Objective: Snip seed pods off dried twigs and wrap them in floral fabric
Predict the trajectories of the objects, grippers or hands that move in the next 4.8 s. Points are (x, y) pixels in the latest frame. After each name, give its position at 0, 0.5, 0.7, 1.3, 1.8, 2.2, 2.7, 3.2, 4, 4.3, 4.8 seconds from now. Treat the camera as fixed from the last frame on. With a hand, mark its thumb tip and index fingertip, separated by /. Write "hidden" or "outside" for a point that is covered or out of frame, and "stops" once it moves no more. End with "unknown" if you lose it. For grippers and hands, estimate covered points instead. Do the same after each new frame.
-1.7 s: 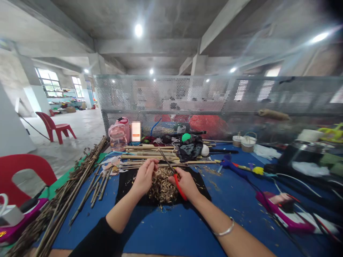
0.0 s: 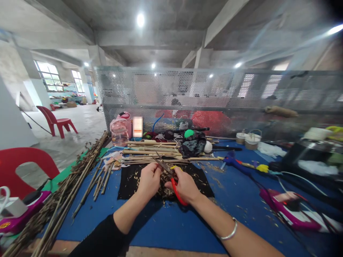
red-handled scissors: (173, 177) (174, 176) (174, 175) (173, 174) (174, 172) (172, 175) (172, 174) (173, 175) (185, 164) (191, 161) (187, 163)
left hand: (161, 166)/(167, 168) (162, 165)/(164, 171) (163, 164)/(163, 168) (164, 165)/(164, 172) (161, 164)/(159, 164) (159, 166)/(162, 165) (159, 168)/(163, 168) (159, 167)/(163, 168) (142, 156)/(143, 154) (136, 154)/(137, 152) (142, 159)/(142, 159)
right hand: (166, 182)/(171, 176) (168, 179)/(175, 178) (168, 178)/(175, 178) (167, 178)/(174, 178) (167, 179)/(173, 174) (167, 181)/(172, 176) (166, 181)/(173, 174) (167, 179)/(176, 179) (178, 166)/(182, 164) (184, 162)/(186, 163) (181, 166)/(184, 164)

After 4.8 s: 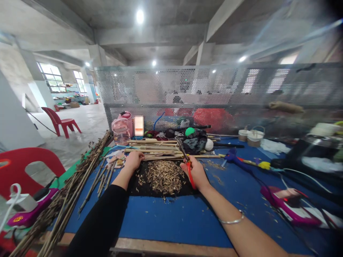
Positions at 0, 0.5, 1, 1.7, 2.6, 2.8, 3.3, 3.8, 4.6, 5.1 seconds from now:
red-handled scissors: (188, 161) (191, 160) (192, 159) (185, 160) (183, 163) (182, 163) (184, 165) (190, 160) (184, 162) (182, 166)
long dried twig: (158, 156) (161, 155) (159, 142) (167, 159) (165, 150) (166, 152) (170, 157) (181, 150) (168, 158) (174, 183)
thin dried twig piece: hidden hidden hidden hidden hidden hidden hidden (144, 135) (135, 166) (135, 166)
left hand: (143, 158)/(144, 157) (146, 161)/(148, 158) (144, 151)/(145, 152) (162, 157)/(155, 160) (160, 148)/(156, 151) (159, 149)/(154, 156) (163, 154)/(157, 163) (141, 142)/(143, 137) (168, 158)/(171, 159) (174, 165)/(172, 168)
right hand: (181, 164)/(184, 162) (184, 162)/(187, 160) (185, 161)/(188, 160) (179, 162)/(186, 161) (173, 163)/(174, 161) (173, 164)/(174, 161) (175, 165)/(177, 164) (181, 159)/(183, 159) (177, 163)/(174, 165) (173, 166)/(178, 168)

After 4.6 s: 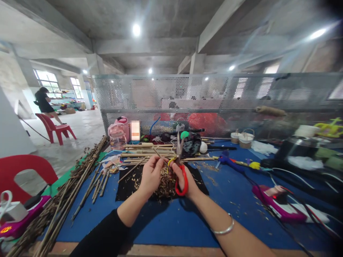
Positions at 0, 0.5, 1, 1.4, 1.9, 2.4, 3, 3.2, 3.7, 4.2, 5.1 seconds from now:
red-handled scissors: (178, 163) (177, 168) (175, 172) (175, 173) (175, 175) (174, 175) (173, 176) (173, 176) (174, 176) (172, 174) (175, 173)
long dried twig: (163, 160) (170, 185) (171, 188) (171, 189) (169, 188) (169, 188) (167, 187) (167, 188) (168, 185) (168, 183) (166, 186)
left hand: (163, 159)/(166, 161) (169, 166)/(167, 170) (172, 173)/(168, 171) (172, 174)/(167, 173) (170, 174)/(165, 175) (169, 173)/(164, 173) (167, 172)/(163, 173) (167, 172)/(163, 172) (167, 171)/(167, 172) (168, 171)/(169, 171) (167, 171)/(167, 166)
right hand: (172, 164)/(169, 166) (168, 168)/(173, 170) (166, 175)/(170, 175) (166, 177)/(171, 177) (165, 177)/(175, 182) (165, 181)/(171, 178) (163, 179)/(167, 179) (163, 178)/(168, 179) (166, 180)/(171, 180) (165, 180)/(171, 177) (168, 175)/(171, 185)

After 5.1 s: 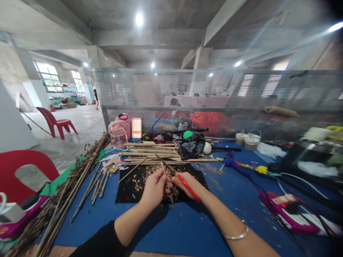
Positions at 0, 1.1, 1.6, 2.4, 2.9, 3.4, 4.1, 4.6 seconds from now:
left hand: (170, 174)/(170, 169) (169, 174)/(171, 176) (170, 175)/(171, 178) (170, 175)/(171, 183) (170, 176)/(169, 187) (169, 174)/(170, 180) stops
right hand: (171, 179)/(174, 189) (168, 183)/(172, 181) (168, 181)/(175, 184) (168, 180)/(174, 182) (168, 185)/(174, 179) (169, 181)/(173, 186) (169, 184)/(173, 178) (170, 183)/(176, 181)

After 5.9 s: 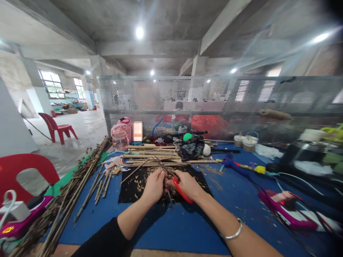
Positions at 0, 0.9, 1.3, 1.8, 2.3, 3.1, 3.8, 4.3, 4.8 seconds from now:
left hand: (167, 171)/(167, 178) (168, 172)/(168, 175) (166, 171)/(164, 177) (166, 169)/(166, 173) (170, 173)/(171, 175) (168, 171)/(166, 173) (170, 172)/(167, 176) (166, 169)/(164, 171) (168, 172)/(170, 172)

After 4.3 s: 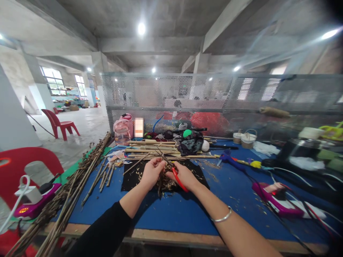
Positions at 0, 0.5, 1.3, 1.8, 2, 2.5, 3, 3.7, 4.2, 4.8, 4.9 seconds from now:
left hand: (167, 161)/(164, 163) (168, 163)/(170, 164) (168, 164)/(169, 165) (165, 162)/(167, 165) (166, 163)/(168, 167) (167, 166)/(169, 166) (166, 165)/(168, 165) (168, 164)/(169, 164) (167, 165)/(169, 168) stops

